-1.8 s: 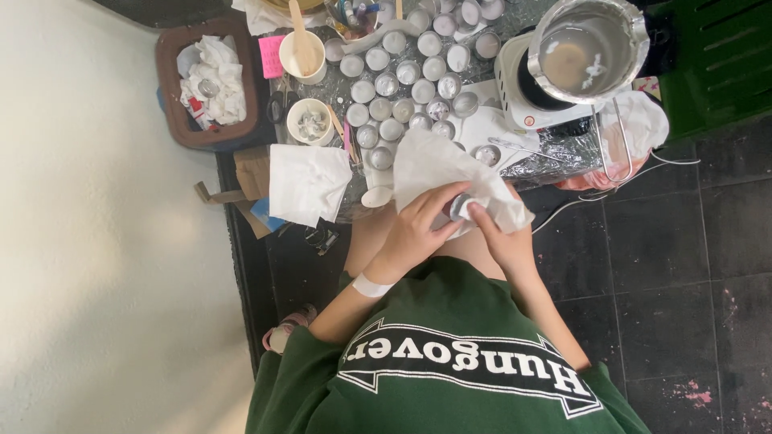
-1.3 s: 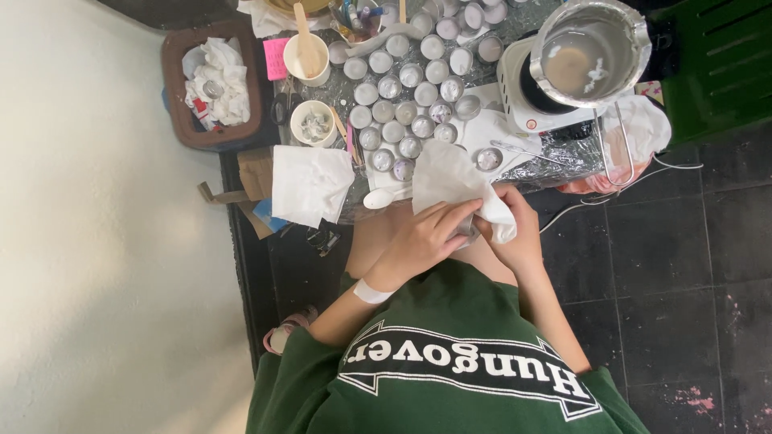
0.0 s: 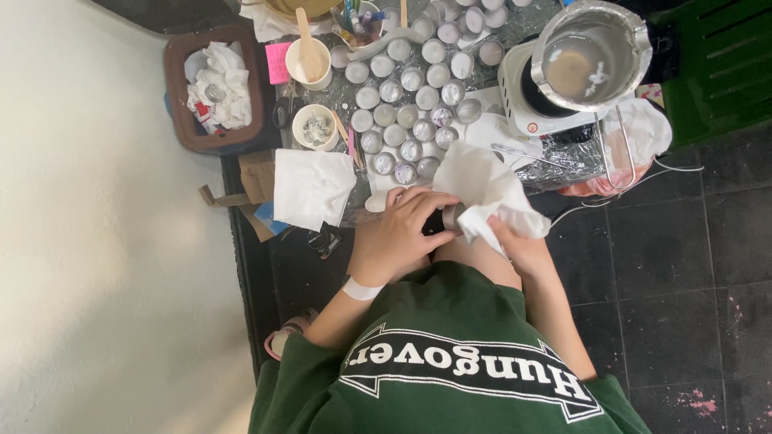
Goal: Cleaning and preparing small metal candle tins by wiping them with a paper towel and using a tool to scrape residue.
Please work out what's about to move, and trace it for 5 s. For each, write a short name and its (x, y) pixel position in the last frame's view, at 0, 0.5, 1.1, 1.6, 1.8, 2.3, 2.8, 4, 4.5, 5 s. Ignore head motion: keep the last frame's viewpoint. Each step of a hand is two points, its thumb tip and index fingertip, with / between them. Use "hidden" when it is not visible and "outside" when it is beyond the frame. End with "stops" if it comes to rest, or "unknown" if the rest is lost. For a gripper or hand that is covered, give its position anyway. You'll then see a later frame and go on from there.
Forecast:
white paper towel: (489, 195) (462, 215) (463, 235) (491, 227) (484, 230) (484, 227) (483, 203) (474, 224) (466, 238) (493, 217)
small metal candle tin: (452, 217) hidden hidden (453, 147) (479, 128) (480, 135) stops
small metal candle tin: (468, 111) (468, 111) (468, 111) (468, 111) (468, 111) (467, 96) (456, 197) hidden hidden (448, 221)
left hand: (456, 237)/(457, 202) (456, 243)/(452, 219) (452, 250)/(450, 224) (460, 161)/(453, 129) (482, 146)/(484, 111) (466, 120)/(464, 111) (452, 221)/(446, 176) (454, 246)/(447, 208) (451, 244)/(459, 249) (455, 239)/(450, 210)
right hand: (491, 220)/(489, 203) (452, 245)/(469, 210) (462, 252)/(464, 214) (495, 243)/(501, 215) (492, 251)/(494, 220) (490, 246)/(492, 216) (478, 214)/(479, 186) (473, 229)/(463, 214) (464, 250)/(463, 222) (489, 218)/(497, 202)

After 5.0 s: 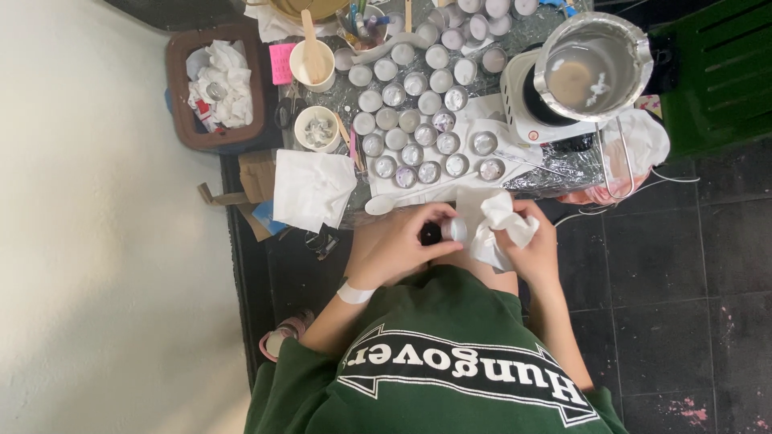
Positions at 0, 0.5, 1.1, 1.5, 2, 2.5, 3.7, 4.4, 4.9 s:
white paper towel: (497, 225) (483, 243) (482, 242) (494, 220) (482, 233) (484, 241) (475, 265) (476, 254) (477, 245)
small metal candle tin: (455, 229) (483, 119) (475, 123) stops
small metal candle tin: (456, 99) (457, 99) (458, 99) (469, 124) (466, 220) (466, 230) hidden (463, 234) (455, 190)
left hand: (460, 247)/(455, 218) (488, 134)/(478, 113) (456, 120)/(453, 110) (465, 146)/(461, 139) (463, 236)/(467, 202) (465, 248)/(466, 211) (452, 253)/(458, 235) (461, 251)/(463, 220) (459, 206)/(450, 168)
right hand: (493, 226)/(502, 211) (482, 242)/(488, 226) (480, 244)/(486, 226) (510, 223)/(509, 210) (477, 229)/(483, 211) (481, 233)/(479, 223) (465, 254)/(468, 235) (474, 240)/(467, 227) (483, 233)/(479, 223)

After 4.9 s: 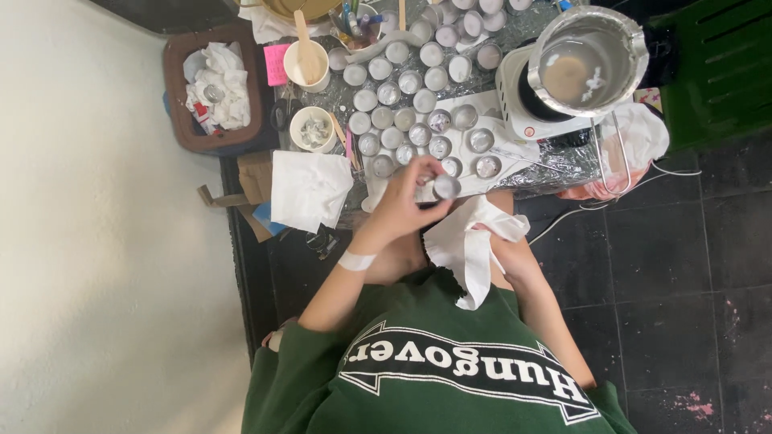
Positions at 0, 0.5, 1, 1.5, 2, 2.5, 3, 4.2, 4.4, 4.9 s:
white paper towel: (472, 241) (472, 246) (466, 249) (465, 251) (461, 250) (488, 217) (473, 233) (469, 236) stops
small metal candle tin: (445, 187) (458, 90) stops
small metal tin with purple residue: (439, 121) (439, 121) (439, 121) (439, 121) (434, 117) (443, 174) (462, 213) hidden hidden hidden
left hand: (450, 202)/(440, 165) (463, 111)/(459, 94) (456, 142)/(451, 138) (428, 131)/(435, 125) (427, 134)/(426, 130) (446, 191)/(434, 155) (455, 232)/(470, 198) (445, 231)/(451, 219) (446, 218)/(456, 219) (443, 214)/(454, 204)
right hand: (477, 229)/(473, 219) (469, 236)/(471, 219) (466, 236)/(467, 221) (464, 237)/(464, 223) (463, 237)/(462, 221) (486, 211)/(490, 192) (473, 213)/(476, 207) (465, 231)/(468, 208) stops

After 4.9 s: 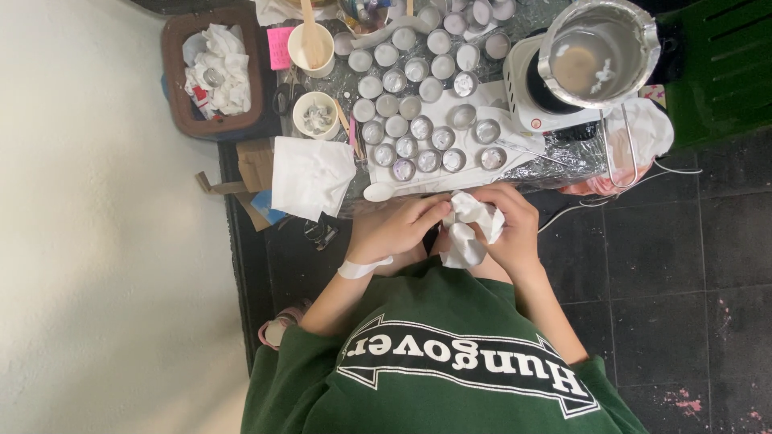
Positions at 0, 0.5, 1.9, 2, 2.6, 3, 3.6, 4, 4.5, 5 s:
white paper towel: (468, 227) (466, 230) (461, 229) (459, 230) (476, 232) (475, 232) (470, 234) (470, 235) (483, 216) (467, 230)
small metal candle tin: (421, 127) (421, 127) (421, 127) (421, 127) (421, 127) (421, 127) (416, 127) (417, 120) (467, 188) (463, 203)
left hand: (446, 208)/(456, 198) (445, 213)/(443, 235) (443, 205)/(446, 233) (444, 206)/(438, 233) (434, 139)/(419, 108) (414, 131)/(419, 114) (411, 144)/(413, 137) (421, 137)/(418, 131) (467, 202)/(464, 182) (449, 219)/(468, 186)
right hand: (467, 220)/(474, 197) (458, 226)/(468, 204) (453, 227)/(457, 208) (452, 226)/(458, 208) (479, 221)/(484, 208) (477, 225)/(482, 211) (469, 225)/(473, 213) (469, 224)/(472, 212) (487, 199)/(493, 179) (475, 205)/(478, 194)

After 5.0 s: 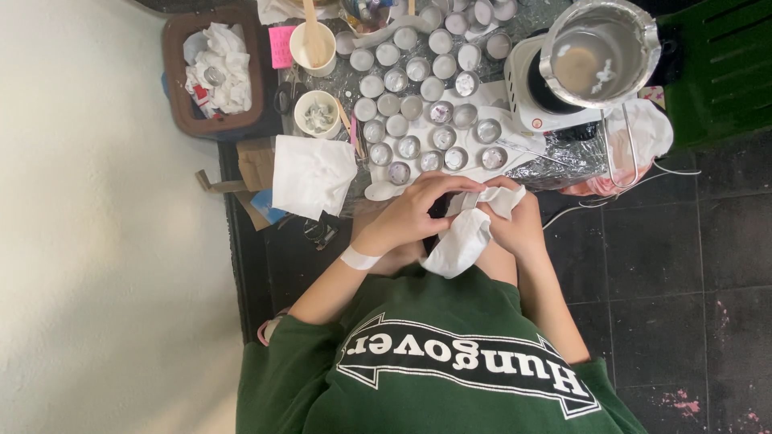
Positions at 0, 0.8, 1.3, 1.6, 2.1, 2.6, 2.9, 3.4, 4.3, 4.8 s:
white paper towel: (470, 229) (474, 218) (485, 228) (483, 235) (450, 225) (443, 226) (439, 228) (428, 234) (420, 252) (417, 261)
small metal candle tin: (468, 201) (463, 204) (461, 195) (459, 210) (415, 182) (415, 184) (401, 180) (395, 171) (421, 173) (434, 187)
thin metal scraping tool: (538, 154) (538, 154) (538, 154) (538, 154) (538, 154) (538, 154) (538, 154) (538, 154) (525, 172) (529, 160)
left hand: (453, 218)/(472, 185) (463, 221)/(472, 192) (463, 221)/(464, 177) (461, 230)/(466, 188) (424, 205)/(424, 171) (427, 197)/(410, 169) (416, 196)/(399, 165) (404, 186)/(390, 156) (405, 183)/(435, 158) (419, 175)/(453, 178)
right hand: (478, 205)/(481, 193) (474, 201)/(483, 189) (483, 214)/(490, 191) (475, 227)/(488, 197) (462, 224)/(464, 205) (452, 220)/(450, 206) (444, 227)/(441, 210) (445, 243)/(438, 203) (534, 184)/(534, 177) (503, 178)/(495, 175)

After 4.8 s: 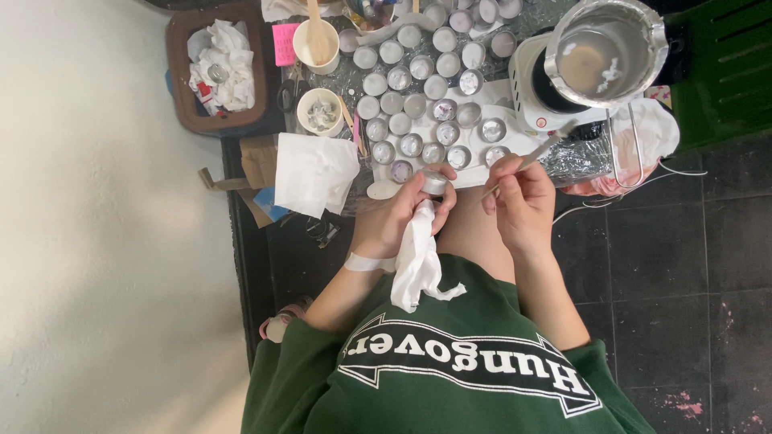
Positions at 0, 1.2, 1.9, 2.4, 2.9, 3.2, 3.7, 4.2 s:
white paper towel: (417, 259) (420, 271) (422, 274) (429, 282) (427, 281) (428, 283) stops
small metal candle tin: (434, 184) (440, 195) (445, 200) (459, 209) (454, 205) (452, 208) (460, 215) (465, 218)
thin metal scraping tool: (531, 158) (508, 184) (511, 187) (519, 186) (519, 196) (519, 194) (519, 190) (526, 193)
left hand: (420, 172)/(454, 175) (429, 180)/(458, 205) (438, 184)/(468, 205) (452, 196)/(474, 213) (441, 187)/(469, 206) (446, 199)/(469, 212) (455, 205)/(471, 222) (459, 203)/(475, 223)
right hand: (504, 176)/(496, 173) (500, 183)/(499, 181) (506, 186)/(503, 183) (513, 184)/(511, 182) (519, 194)/(516, 190) (517, 195)/(513, 191) (522, 190)/(515, 188) (530, 194)/(521, 191)

